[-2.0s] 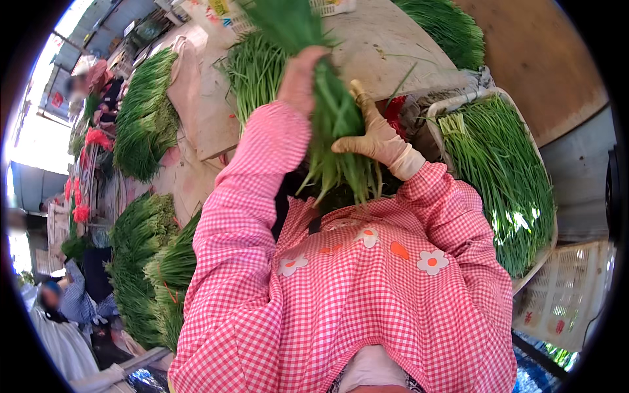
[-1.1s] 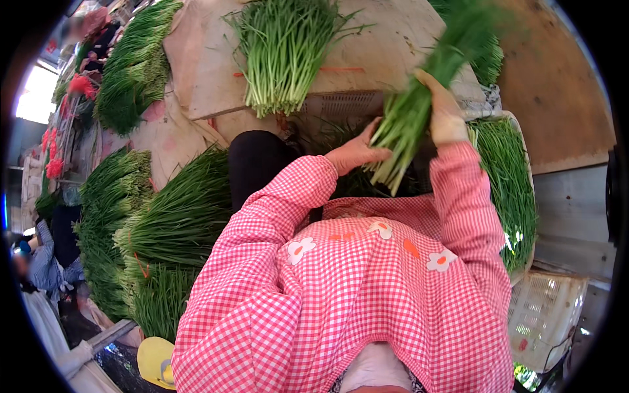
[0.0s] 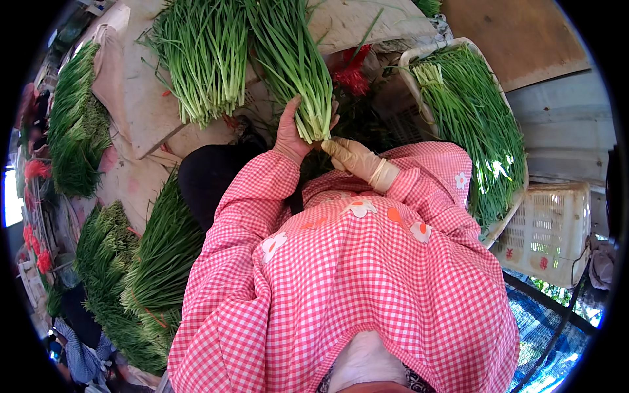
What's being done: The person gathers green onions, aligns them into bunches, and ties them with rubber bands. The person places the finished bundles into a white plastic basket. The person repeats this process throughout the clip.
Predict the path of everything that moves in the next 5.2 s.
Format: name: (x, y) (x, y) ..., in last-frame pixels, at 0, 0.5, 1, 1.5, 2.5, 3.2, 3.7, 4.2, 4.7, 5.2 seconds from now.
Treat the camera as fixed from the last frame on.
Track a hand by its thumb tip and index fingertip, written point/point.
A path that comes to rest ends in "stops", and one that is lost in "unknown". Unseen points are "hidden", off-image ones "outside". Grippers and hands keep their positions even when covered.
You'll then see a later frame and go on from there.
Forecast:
bunch of green onions: (295, 64) (289, 57) (305, 66) (307, 60) (305, 62) (306, 62) (308, 69) stops
left hand: (297, 96)/(321, 91) (321, 102)/(322, 97) (318, 113)/(330, 108) (335, 120)/(337, 112) (329, 119)/(333, 118) (316, 103)/(333, 109) (319, 105)/(331, 110) (306, 96)/(336, 103) (302, 96)/(335, 101) (302, 98)/(333, 102)
right hand: (323, 148)/(322, 148) (353, 103)/(350, 101) (331, 104)/(327, 106) (317, 103)/(331, 102) (330, 103)/(339, 103) (336, 95)/(337, 97) (378, 121)/(378, 124) (369, 132)/(376, 126) (345, 114)/(343, 121) (330, 121)/(335, 123)

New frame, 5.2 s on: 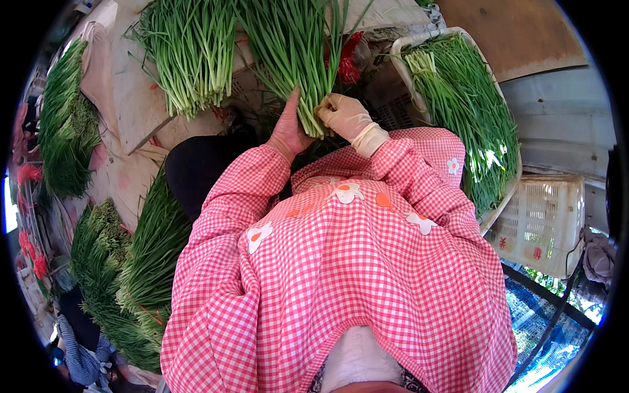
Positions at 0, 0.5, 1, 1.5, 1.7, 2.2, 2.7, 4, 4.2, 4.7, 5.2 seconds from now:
bunch of green onions: (297, 59) (300, 60) (301, 59) (299, 59) (298, 59) (298, 62) (296, 59) (344, 54) (352, 45) (318, 55) (317, 51)
left hand: (291, 87)/(323, 90) (292, 86)/(325, 89) (290, 86)/(325, 86) (290, 87)/(325, 88) (291, 89)/(325, 90) (291, 88)/(326, 90) (295, 90)/(324, 94) (329, 132)/(294, 97) (309, 110)/(299, 99) (324, 120)/(333, 121) (315, 134)/(311, 118)
right hand: (320, 110)/(326, 112) (325, 121)/(335, 122) (332, 120)/(337, 124) (342, 105)/(345, 111) (331, 99)/(340, 105) (336, 100)/(345, 103) (316, 110)/(325, 111) (321, 93)/(311, 92) (345, 77)/(322, 77) (312, 106)/(309, 107) outside

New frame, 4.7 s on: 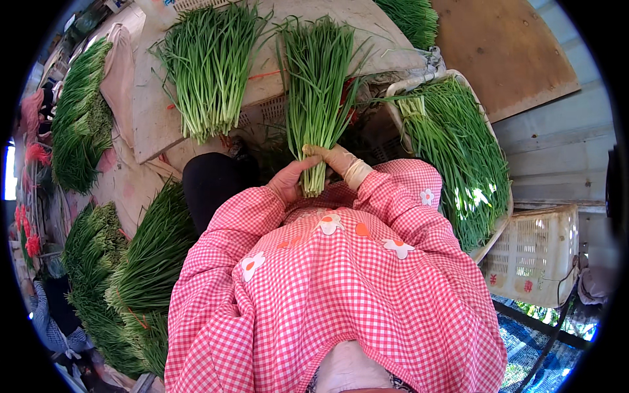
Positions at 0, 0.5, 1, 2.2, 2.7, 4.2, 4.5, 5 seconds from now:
bunch of green onions: (316, 98) (316, 94) (303, 93) (307, 101) stops
left hand: (317, 158)/(325, 160) (308, 170)/(306, 156) (310, 164)/(309, 156) (318, 147)/(324, 148) (319, 149)/(324, 147) (314, 144)/(320, 147) (315, 143)/(321, 143) (320, 152)/(319, 144)
right hand: (308, 145)/(305, 145) (356, 36)/(355, 37) (407, 17)/(399, 16) (404, 111)/(397, 105) (338, 158)/(336, 163) (347, 151)/(349, 153) (369, 151)/(370, 146) (316, 125)/(326, 127)

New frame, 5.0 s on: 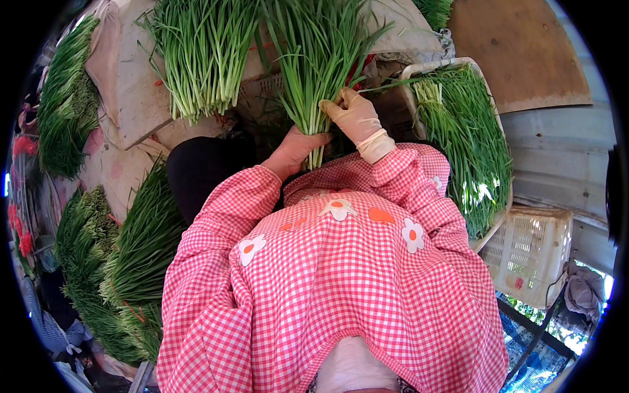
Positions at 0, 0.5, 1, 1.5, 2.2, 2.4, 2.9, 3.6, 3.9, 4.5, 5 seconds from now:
bunch of green onions: (316, 74) (310, 76) (316, 65) (324, 67) (317, 69) (321, 67) (317, 67) (336, 60) (316, 56) (318, 58) (372, 45)
left hand: (330, 135)/(327, 126) (320, 121)/(326, 124) (322, 135)/(321, 124) (322, 138)/(320, 129) (322, 135)/(321, 128) (322, 138)/(321, 131) (320, 137)/(319, 133) (335, 139)/(336, 132) (333, 124)/(335, 127) (353, 132)/(356, 138) (340, 152)/(338, 150)
right hand: (326, 105)/(336, 107) (324, 151)/(325, 151) (342, 117)/(345, 101) (359, 77)/(353, 81) (318, 117)/(326, 100) (321, 112)/(327, 105) (414, 83)/(414, 80) (408, 74)/(398, 47) (378, 121)/(370, 107) (341, 106)/(310, 105) (375, 84)/(360, 80)

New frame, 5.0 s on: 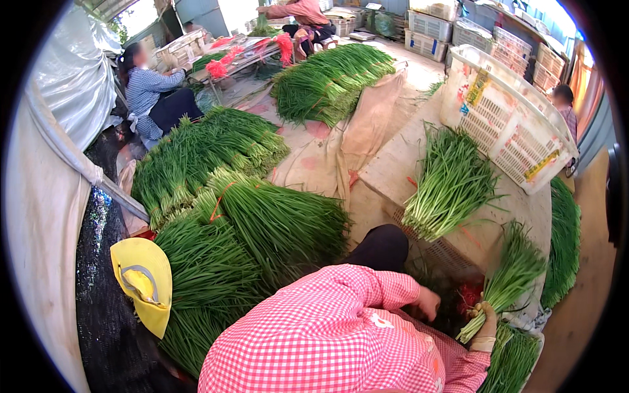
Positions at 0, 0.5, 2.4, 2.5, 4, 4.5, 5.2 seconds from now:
bunch of green onions: (506, 280) (480, 247) (500, 210) (496, 203) (451, 192) stops
thin red tie: hidden hidden hidden hidden (471, 238) (459, 227) (463, 225)
left hand: (432, 322)/(431, 321) (480, 294)/(481, 296) (502, 241)/(501, 241) (503, 218)/(502, 221) (444, 211)/(444, 166) (443, 215)/(447, 173) (452, 204)/(448, 162)
right hand: (488, 302)/(483, 295) (462, 317)/(479, 306) (447, 272)/(461, 262) (450, 254)/(460, 246) (444, 219)/(444, 222) (468, 234)/(472, 230) (465, 231)/(469, 234)

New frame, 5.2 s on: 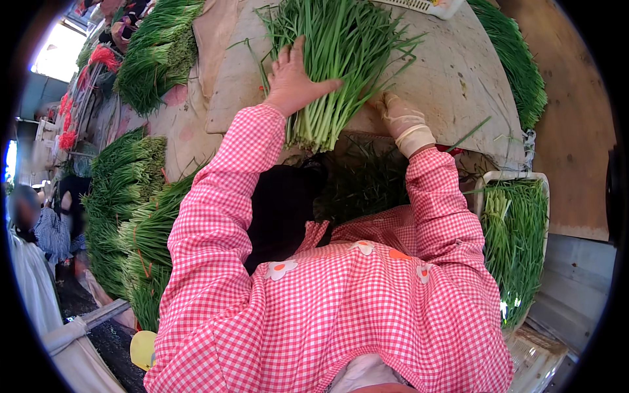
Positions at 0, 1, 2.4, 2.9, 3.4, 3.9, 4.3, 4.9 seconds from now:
left hand: (334, 85)/(296, 37) (260, 86)/(257, 83) (258, 86)/(257, 84) (263, 82)/(264, 81) (266, 74)/(267, 76) (262, 78)/(261, 79) stops
right hand: (378, 103)/(387, 103) (388, 109)/(391, 106) (373, 120)/(373, 121) (376, 119)/(377, 121) (379, 115)/(378, 117) (376, 119)/(375, 120) (375, 120)/(374, 121) (366, 72)/(359, 67)

